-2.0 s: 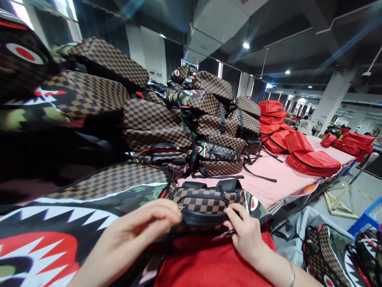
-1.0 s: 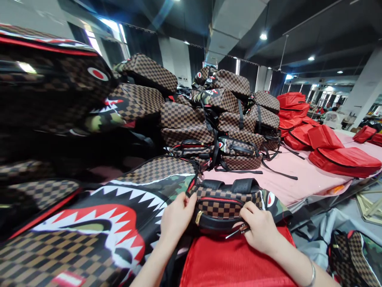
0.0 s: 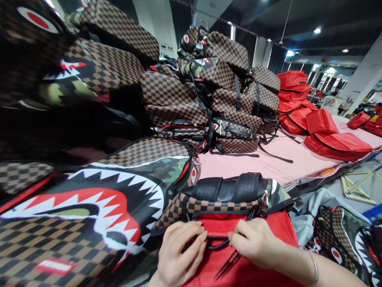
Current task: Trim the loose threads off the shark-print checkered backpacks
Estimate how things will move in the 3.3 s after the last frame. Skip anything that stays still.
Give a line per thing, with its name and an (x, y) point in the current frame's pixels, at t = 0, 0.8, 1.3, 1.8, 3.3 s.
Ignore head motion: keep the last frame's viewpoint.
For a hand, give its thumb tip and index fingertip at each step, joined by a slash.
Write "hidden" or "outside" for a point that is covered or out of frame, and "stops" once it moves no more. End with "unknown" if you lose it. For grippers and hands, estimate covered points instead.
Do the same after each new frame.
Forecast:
shark-print checkered backpack: (230, 223) (230, 238) (227, 241) (230, 238) (232, 250)
thread snips: (229, 263) (223, 273) (217, 275) outside outside
left hand: (196, 242)/(207, 238) (218, 221)/(217, 228) (180, 284)/(190, 264) unknown
right hand: (235, 237)/(236, 242) (227, 247)/(227, 249) (225, 252)/(220, 251) (222, 263)/(222, 265) (207, 264)/(210, 268)

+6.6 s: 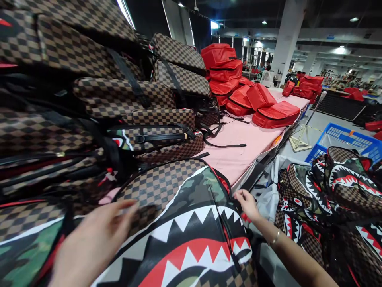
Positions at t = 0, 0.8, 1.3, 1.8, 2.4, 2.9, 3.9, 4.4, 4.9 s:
shark-print checkered backpack: (182, 235) (185, 219) (181, 218) (183, 222) (182, 223) (182, 229) (176, 229) stops
thread snips: (238, 199) (232, 195) (229, 202) (230, 197) (232, 198) (231, 201) (233, 210) stops
left hand: (131, 209)/(132, 207) (215, 161)/(211, 164) unknown
right hand: (236, 193)/(236, 195) (228, 195)/(228, 203) (219, 214)/(229, 209) (222, 199)/(228, 205) (224, 202)/(228, 206) (221, 216)/(228, 208) (232, 215)/(231, 208) stops

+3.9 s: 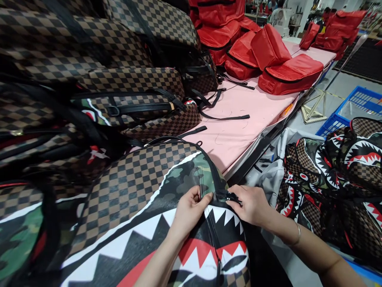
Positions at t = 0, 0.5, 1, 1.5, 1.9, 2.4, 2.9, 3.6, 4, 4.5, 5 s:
shark-print checkered backpack: (158, 223) (160, 221) (160, 221) (161, 220) (162, 221) (162, 222) (163, 221) (165, 220) stops

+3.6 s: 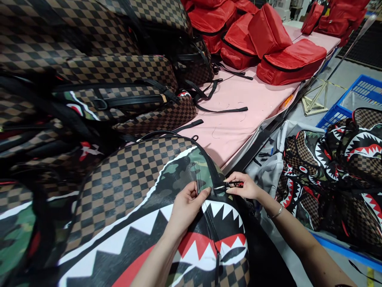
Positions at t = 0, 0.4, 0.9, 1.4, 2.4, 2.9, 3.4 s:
shark-print checkered backpack: (158, 218) (159, 218) (159, 218) (160, 219) (162, 215) (162, 213) (165, 212)
thread snips: (229, 185) (230, 185) (230, 185) (229, 186) (221, 179) (238, 175) (234, 184)
left hand: (212, 189)/(206, 193) (211, 188)/(205, 194) (211, 189)/(204, 195) (211, 188)/(203, 196) (212, 188)/(206, 193) (213, 190)/(208, 180) (215, 182)/(215, 187)
right hand: (226, 194)/(226, 185) (227, 193)/(225, 185) (229, 192)/(226, 184) (229, 191)/(225, 185) (223, 171)/(224, 183) (240, 167)/(236, 173) (233, 186)/(231, 184)

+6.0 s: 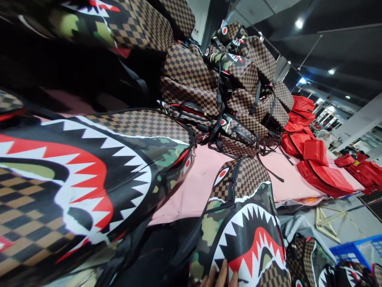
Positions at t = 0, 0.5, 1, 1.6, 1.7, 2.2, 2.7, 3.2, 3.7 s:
shark-print checkered backpack: hidden (234, 233) (243, 233) (241, 239) (241, 240) (239, 239) (240, 241) (240, 242) (242, 247)
thread snips: hidden hidden hidden (277, 240) (275, 236) (252, 228) (251, 227) (242, 225) hidden

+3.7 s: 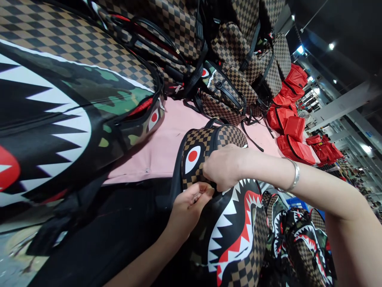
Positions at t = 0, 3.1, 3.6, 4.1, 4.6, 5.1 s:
shark-print checkered backpack: (220, 206) (214, 169) (214, 170) (218, 172) (218, 165) (217, 165)
thread snips: hidden (160, 270) (163, 264) (195, 245) (193, 245) (189, 246)
left hand: (215, 190)/(214, 189) (127, 233)/(128, 208) unknown
right hand: (220, 188)/(217, 184) (169, 254)/(160, 241) (176, 252)/(161, 242) (190, 252)/(187, 242) (186, 259)/(186, 244) (187, 258)/(185, 248)

